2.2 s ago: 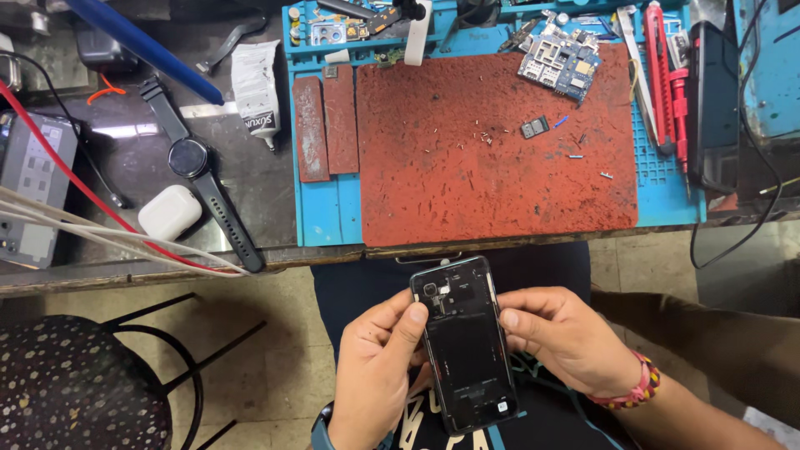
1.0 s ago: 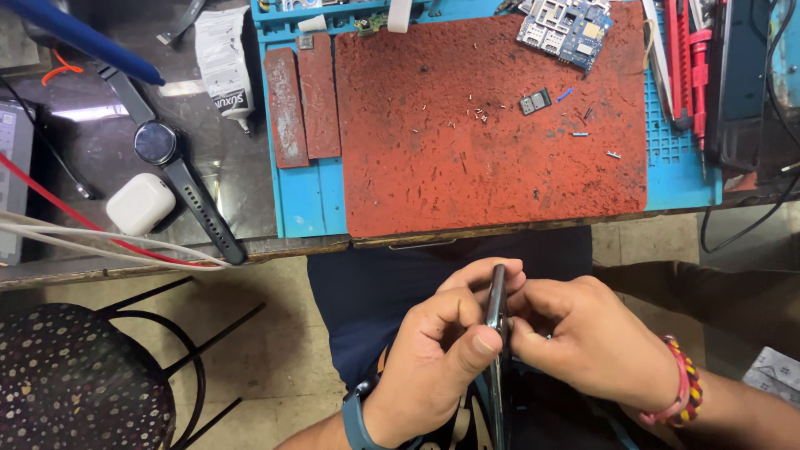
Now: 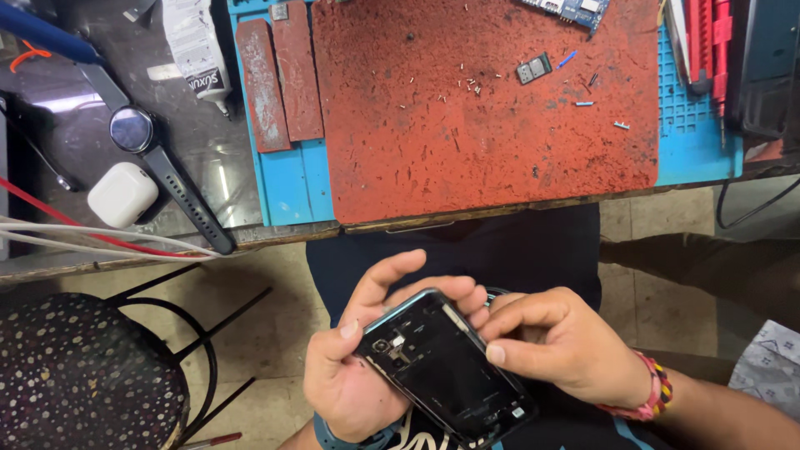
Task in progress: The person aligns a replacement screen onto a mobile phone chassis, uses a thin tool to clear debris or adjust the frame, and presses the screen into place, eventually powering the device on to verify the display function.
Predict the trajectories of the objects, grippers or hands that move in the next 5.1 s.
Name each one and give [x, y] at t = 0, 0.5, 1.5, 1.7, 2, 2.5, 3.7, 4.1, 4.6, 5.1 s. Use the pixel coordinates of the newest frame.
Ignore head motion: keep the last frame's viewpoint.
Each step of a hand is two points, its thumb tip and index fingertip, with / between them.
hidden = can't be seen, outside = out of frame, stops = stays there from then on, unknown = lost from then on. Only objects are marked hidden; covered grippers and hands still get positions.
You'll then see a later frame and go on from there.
black smartphone with loose replacement screen: [448, 369] [442, 365] [525, 331] [538, 333] [524, 330] [515, 354] [505, 356] [498, 347] [492, 335] [501, 306]
left hand: [351, 319]/[418, 256] [393, 322]/[412, 269] [472, 351]/[498, 323] [489, 361]/[508, 326] [468, 361]/[493, 329] [476, 329]/[482, 289] [462, 349]/[479, 315] [450, 340]/[465, 299] [450, 350]/[467, 315] [465, 350]/[470, 295]
right hand: [495, 352]/[480, 346] [494, 358]/[472, 350] [536, 272]/[529, 262] [545, 276]/[535, 263] [550, 274]/[533, 262] [530, 309]/[523, 299] [555, 324]/[529, 313] [552, 330]/[518, 316] [541, 330]/[505, 321] [537, 303]/[509, 272]

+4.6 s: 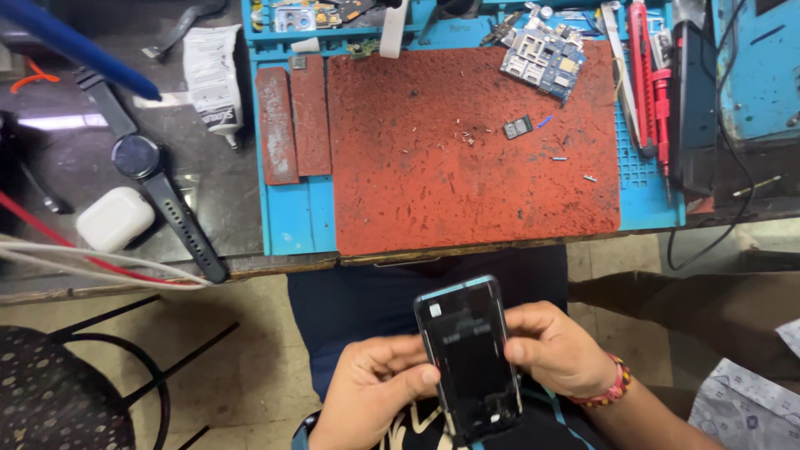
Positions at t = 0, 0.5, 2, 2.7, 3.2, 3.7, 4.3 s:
black smartphone with loose replacement screen: [470, 360] [479, 332] [487, 419] [483, 417] [472, 378] [449, 320] [498, 367]
left hand: [432, 375]/[447, 342] [447, 373]/[451, 321] [464, 437]/[469, 413] [466, 433]/[471, 410] [428, 400]/[391, 315] [435, 334]/[421, 262] [500, 403]/[502, 386]
right hand: [515, 355]/[481, 348] [511, 329]/[485, 301] [510, 431]/[501, 405] [507, 427]/[497, 414] [511, 404]/[506, 376] [461, 374]/[466, 350] [513, 369]/[489, 327]

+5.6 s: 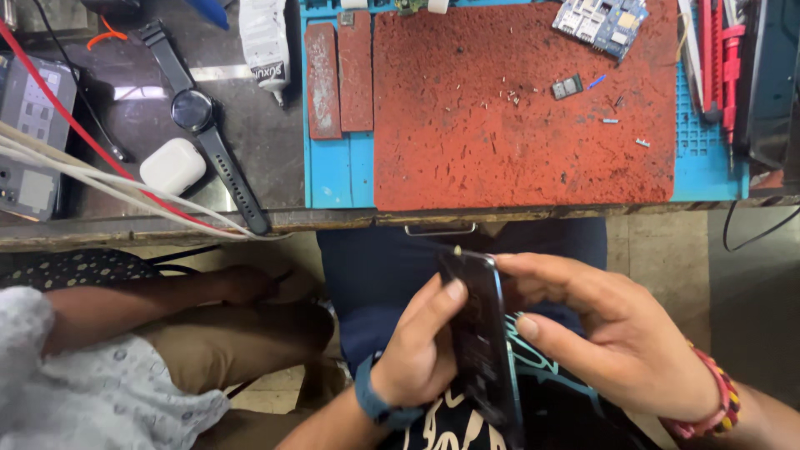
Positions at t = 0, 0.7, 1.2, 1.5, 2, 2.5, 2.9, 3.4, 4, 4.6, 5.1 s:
black smartphone with loose replacement screen: [485, 346] [451, 340] [496, 356] [493, 336] [504, 336] [503, 340] [503, 339] [516, 348] [512, 350] [487, 347] [489, 356]
left hand: [450, 290]/[485, 275] [448, 255]/[522, 298] [485, 300]/[499, 279] [501, 322]/[490, 297] [520, 369]/[504, 319] [517, 384]/[504, 311] [480, 381]/[508, 292] [504, 363]/[535, 321] [486, 354]/[514, 317] [431, 320]/[488, 314] [437, 321]/[486, 328]
right hand: [529, 326]/[507, 263] [533, 294]/[528, 269] [537, 327]/[538, 278] [546, 326]/[549, 267] [535, 331]/[539, 302] [539, 316]/[530, 295] [597, 350]/[571, 342] [611, 313]/[583, 303] [547, 316]/[533, 299] [527, 347]/[553, 330] [519, 345]/[561, 342]

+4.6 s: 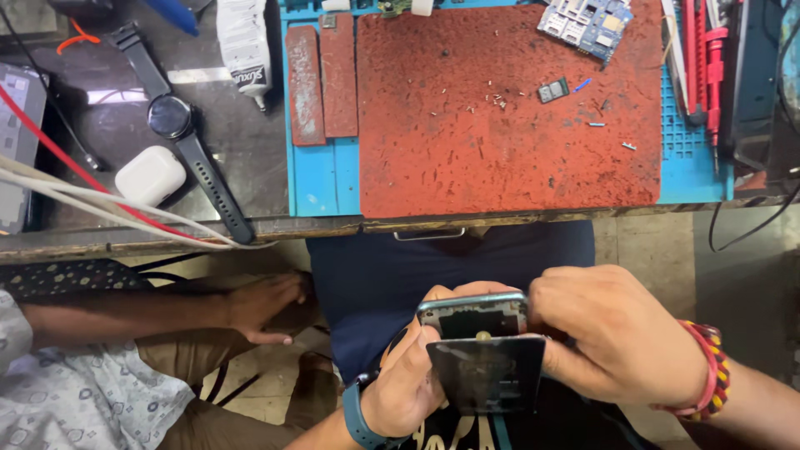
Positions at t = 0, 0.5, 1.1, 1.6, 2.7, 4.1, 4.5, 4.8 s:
black smartphone with loose replacement screen: [481, 349] [484, 358] [476, 350] [461, 343] [447, 338] [463, 324] stops
left hand: [423, 324]/[481, 314] [428, 325]/[480, 329] [420, 314]/[476, 315] [407, 321]/[446, 309] [395, 315]/[440, 306] [416, 303]/[461, 281] [440, 295]/[465, 291] [441, 295]/[464, 292]
right hand: [523, 347]/[548, 328] [514, 345]/[556, 340] [516, 357]/[540, 343] [518, 370]/[545, 361] [513, 387]/[551, 381] [512, 375]/[511, 310] [512, 365]/[506, 310] [511, 363]/[507, 310]

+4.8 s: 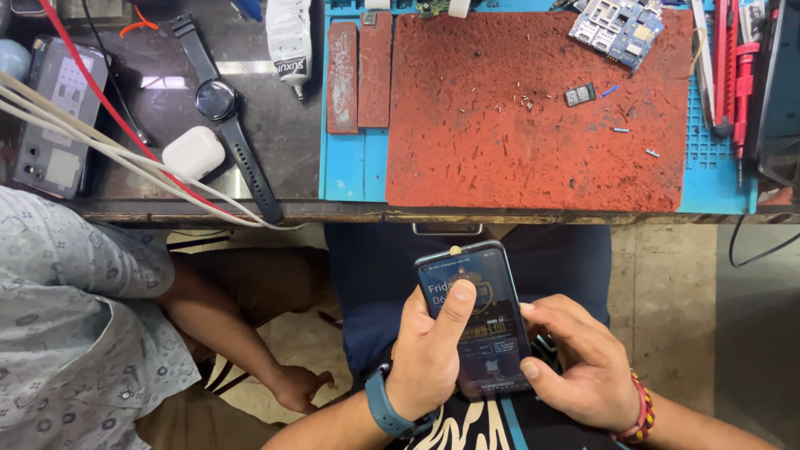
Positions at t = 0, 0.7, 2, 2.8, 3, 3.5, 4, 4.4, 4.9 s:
black smartphone with loose replacement screen: [476, 320] [482, 317] [529, 352] [532, 352] [525, 350] [524, 348] [518, 349] [504, 298] [589, 299]
left hand: [463, 287]/[485, 287] [467, 292]/[486, 281] [474, 314]/[479, 221] [496, 319]/[487, 286] [501, 319]/[491, 285] [502, 321]/[492, 285] [495, 331]/[479, 286] [471, 307]/[474, 246] [537, 320]/[569, 280]
right hand: [524, 365]/[524, 311] [529, 359]/[528, 301] [559, 349]/[492, 314] [564, 340]/[490, 346] [576, 341]/[481, 342] [566, 344]/[486, 348] [559, 374]/[481, 349] [483, 364]/[509, 250] [559, 336]/[622, 261]

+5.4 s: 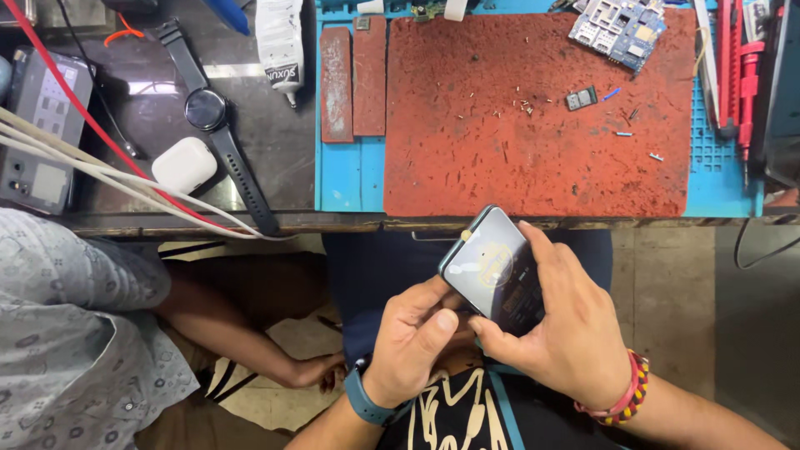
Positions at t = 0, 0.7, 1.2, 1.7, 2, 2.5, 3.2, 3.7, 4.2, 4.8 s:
black smartphone with loose replacement screen: [500, 276] [504, 280] [501, 278] [508, 285] [508, 300] [501, 311] [503, 320] [511, 304] [523, 293] [527, 293]
left hand: [447, 314]/[477, 268] [466, 315]/[481, 279] [467, 312]/[478, 273] [474, 314]/[478, 263] [485, 322]/[481, 268] [482, 317]/[479, 271] [484, 332]/[488, 290] [492, 345]/[493, 293] [485, 338]/[483, 316] [484, 330]/[481, 311]
right hand: [479, 323]/[526, 223] [482, 328]/[529, 221] [484, 333]/[530, 223] [484, 345]/[509, 232] [490, 353]/[490, 249] [503, 346]/[489, 260] [514, 348]/[496, 269] [506, 357]/[512, 257] [498, 361]/[536, 243] [503, 356]/[545, 242]

